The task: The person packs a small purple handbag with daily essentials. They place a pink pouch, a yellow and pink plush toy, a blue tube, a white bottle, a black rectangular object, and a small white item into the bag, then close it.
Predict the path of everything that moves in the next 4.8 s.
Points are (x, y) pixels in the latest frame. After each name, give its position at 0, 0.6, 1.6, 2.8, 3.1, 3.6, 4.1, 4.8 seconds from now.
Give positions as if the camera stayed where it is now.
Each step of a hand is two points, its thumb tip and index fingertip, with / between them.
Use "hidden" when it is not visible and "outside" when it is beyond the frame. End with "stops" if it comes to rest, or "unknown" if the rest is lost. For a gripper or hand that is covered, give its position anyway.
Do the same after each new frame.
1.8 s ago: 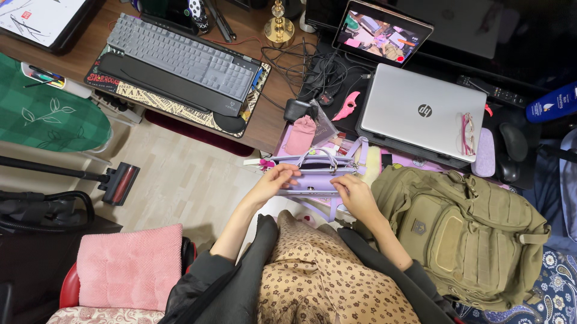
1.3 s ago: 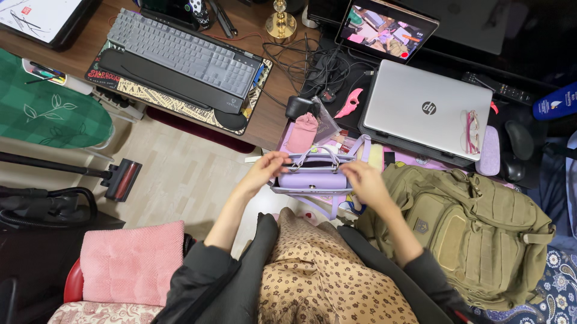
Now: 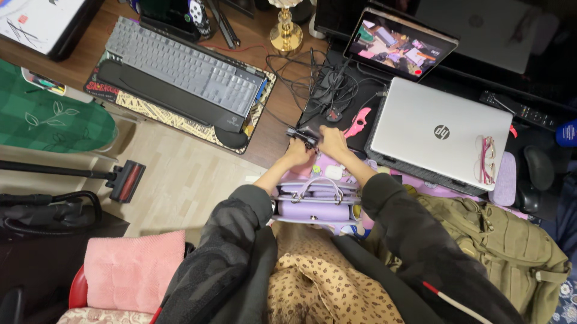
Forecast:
small purple handbag: (314, 203) (314, 203) (326, 210) (324, 208) (326, 206) (315, 206) (315, 209) (318, 209)
clear plastic packet: (316, 129) (326, 148) (331, 181) hidden hidden hidden hidden hidden
black rectangular case: (302, 136) (303, 144) (303, 144) (303, 144) (303, 144) (297, 138) (302, 142) (334, 193)
left hand: (316, 150)/(305, 136) (307, 181)/(309, 178) (294, 218)/(314, 216) (294, 220)/(315, 211) (288, 217)/(312, 208) (277, 192)/(297, 191) (290, 161)/(277, 138) (298, 196)/(294, 193)
right hand: (321, 139)/(322, 133) (344, 161)/(338, 147) (349, 196)/(339, 173) (315, 196)/(318, 203) (335, 207)/(325, 202) (301, 151)/(306, 132) (302, 144)/(306, 136) (345, 204)/(341, 187)

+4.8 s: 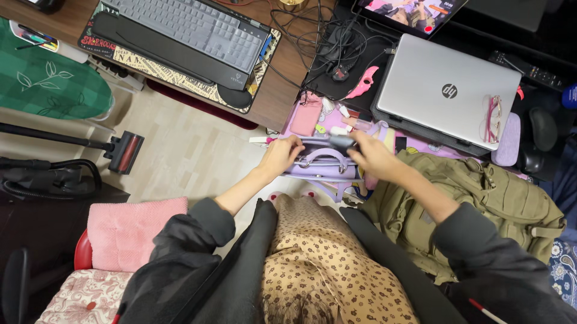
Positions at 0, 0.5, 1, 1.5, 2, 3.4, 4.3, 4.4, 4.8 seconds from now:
black rectangular case: (341, 142) (331, 156) (301, 146) (313, 149) (338, 146) (331, 148) stops
left hand: (303, 148)/(299, 145) (303, 164)/(299, 134) (301, 164)/(300, 135) (303, 161)/(305, 142) (322, 153)/(316, 147) (319, 154)/(315, 159) (285, 110)/(292, 110) (286, 115)/(293, 116) (278, 119)/(284, 117)
right hand: (351, 154)/(348, 137) (345, 169)/(337, 155) (313, 153)/(313, 146) (330, 159)/(325, 147) (342, 156)/(336, 137) (343, 188)/(339, 158) (318, 117)/(315, 114) (306, 118)/(300, 112) (305, 118)/(303, 113)

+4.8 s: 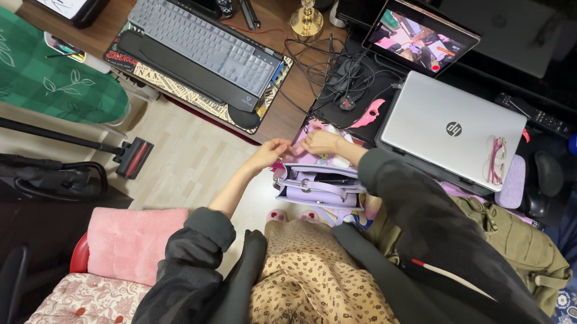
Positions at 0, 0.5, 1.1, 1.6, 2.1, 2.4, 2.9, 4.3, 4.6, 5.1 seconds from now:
pink drawstring pouch: (302, 144) (358, 154) (385, 173) (358, 162) (364, 173) (333, 187) (310, 186) hidden hidden hidden
left hand: (285, 146)/(291, 144) (356, 156)/(354, 144) (368, 160)/(383, 160) (348, 161)/(347, 153) (301, 212)/(310, 188) (303, 208)/(311, 193) (302, 209)/(309, 197) (302, 213)/(312, 184) (305, 214)/(316, 187) (351, 221)/(361, 188)
right hand: (311, 146)/(310, 141) (364, 151)/(357, 139) (393, 169)/(394, 153) (361, 173)/(363, 152) (367, 181)/(369, 165) (339, 190)/(336, 178) (321, 187)/(315, 182) (320, 189)/(314, 188) (378, 181)/(368, 177) (409, 185)/(414, 187)

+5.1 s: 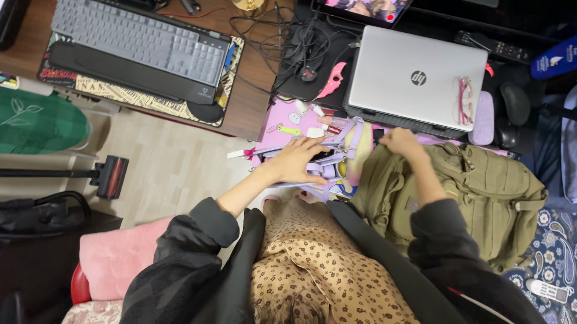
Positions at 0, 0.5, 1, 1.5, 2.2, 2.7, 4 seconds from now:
small purple handbag: (305, 165) (304, 158) (304, 158) (304, 158) (304, 158) (304, 158) (319, 147)
yellow and pink plush toy: (360, 155) (376, 137) (381, 141) (384, 140) (389, 143) (401, 148) (311, 195)
left hand: (323, 184)/(328, 151) (369, 168)/(368, 166) (370, 151)/(349, 157) (363, 139)/(354, 145) (369, 130)/(363, 134) (385, 117)/(375, 119) (298, 167)/(300, 159)
right hand: (381, 140)/(386, 141) (369, 134)/(389, 129) (353, 138)/(379, 127) (357, 123)/(379, 121) (366, 123)/(370, 115) (380, 111)/(369, 121) (336, 180)/(325, 172)

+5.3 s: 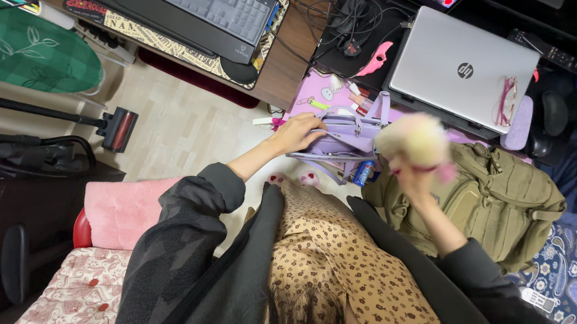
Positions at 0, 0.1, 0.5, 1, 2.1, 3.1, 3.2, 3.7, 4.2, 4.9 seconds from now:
yellow and pink plush toy: (417, 146) (369, 175) (334, 180) (353, 156) (331, 152) (319, 153) (315, 150) (321, 151) stops
blue tube container: (363, 173) (363, 173) (363, 173) (363, 173) (363, 173) (363, 173) (363, 173) (363, 173) (368, 173) (404, 159)
left hand: (324, 137)/(322, 131) (328, 139)/(324, 131) (336, 130)/(326, 124) (333, 136)/(324, 128) (317, 154)/(329, 142) (314, 157)/(312, 156) (314, 157)/(311, 156) (321, 155)/(321, 153) (321, 158)/(315, 154) (325, 140)/(323, 145)
right hand: (400, 152)/(405, 139) (371, 166)/(368, 148) (338, 184)/(321, 169) (355, 159)/(348, 154) (334, 154)/(334, 152) (323, 158)/(317, 156) (322, 155)/(319, 154) (335, 166)/(326, 157) (370, 175)/(380, 174) (399, 153)/(420, 144)

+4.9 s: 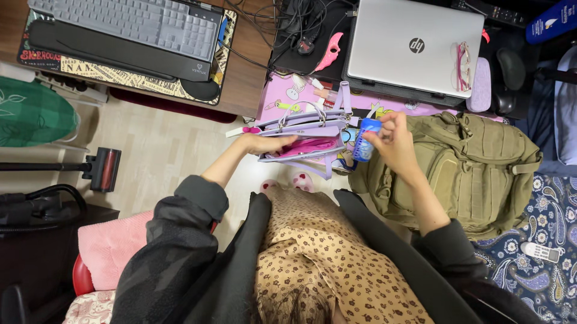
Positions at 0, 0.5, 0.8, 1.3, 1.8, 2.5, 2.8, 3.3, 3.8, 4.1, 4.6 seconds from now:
small purple handbag: (302, 135) (295, 137) (280, 137) (269, 140) (269, 140) (290, 137) (289, 135) (296, 132) (290, 132) stops
blue tube container: (366, 140) (335, 134) (312, 131) (306, 123) (308, 125) (317, 156) (303, 157) (289, 149) (273, 152) (278, 150) (278, 148)
left hand: (295, 137)/(297, 142) (296, 131)/(294, 146) (303, 138)/(318, 142) (298, 119)/(315, 121) (301, 126)/(305, 123) (273, 137)/(264, 135) (277, 145)/(279, 140) (268, 147)/(273, 144) (265, 145)/(267, 142) stops
right hand: (366, 135)/(384, 122) (335, 127)/(345, 118) (310, 123)/(314, 111) (295, 145)/(302, 95) (299, 140)/(305, 104) (322, 164)/(316, 147) (311, 165)/(301, 150) (295, 157)/(288, 143) (285, 151)/(275, 140) (285, 155)/(279, 144) (288, 150)/(282, 147)

